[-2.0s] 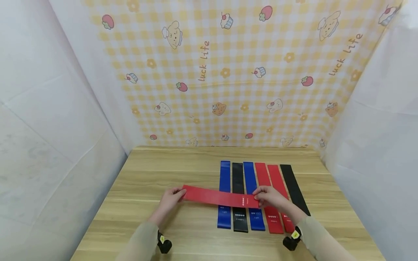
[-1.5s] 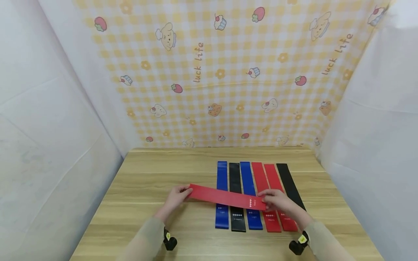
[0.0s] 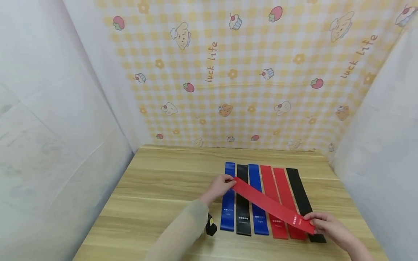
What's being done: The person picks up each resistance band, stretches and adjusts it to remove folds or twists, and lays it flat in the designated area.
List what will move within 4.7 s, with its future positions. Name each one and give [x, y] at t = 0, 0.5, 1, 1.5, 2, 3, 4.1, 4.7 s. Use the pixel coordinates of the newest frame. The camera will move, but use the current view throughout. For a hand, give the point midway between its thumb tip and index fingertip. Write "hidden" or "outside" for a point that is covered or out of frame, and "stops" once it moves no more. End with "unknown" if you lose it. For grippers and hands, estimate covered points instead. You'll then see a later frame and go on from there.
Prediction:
red resistance band: [269, 205] [282, 206] [293, 206] [299, 205] [302, 203] [308, 199] [317, 200] [321, 200]
left hand: [234, 183] [249, 179] [261, 177] [269, 174] [272, 173] [285, 168] [302, 168] [308, 171]
right hand: [307, 223] [322, 232] [331, 234] [338, 235] [334, 235] [332, 231] [336, 232] [340, 233]

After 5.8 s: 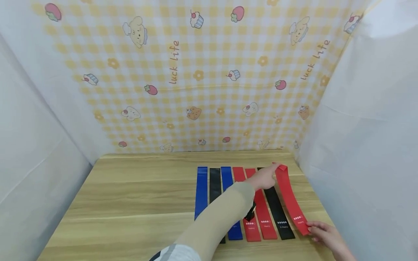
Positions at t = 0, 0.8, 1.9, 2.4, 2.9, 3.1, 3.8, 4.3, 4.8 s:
left hand: [277, 173] [281, 175] [280, 177] [280, 179] [280, 177] [281, 177] [281, 179] [282, 181] [282, 188]

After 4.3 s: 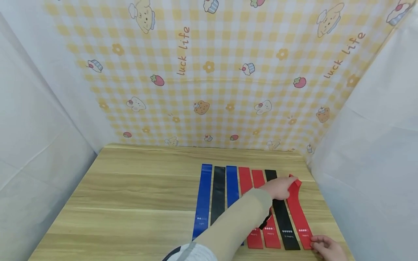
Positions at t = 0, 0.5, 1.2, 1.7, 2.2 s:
left hand: [293, 187] [291, 194] [282, 197] [268, 189] [232, 178]
right hand: [310, 245] [309, 245] [308, 246] [307, 246] [304, 228]

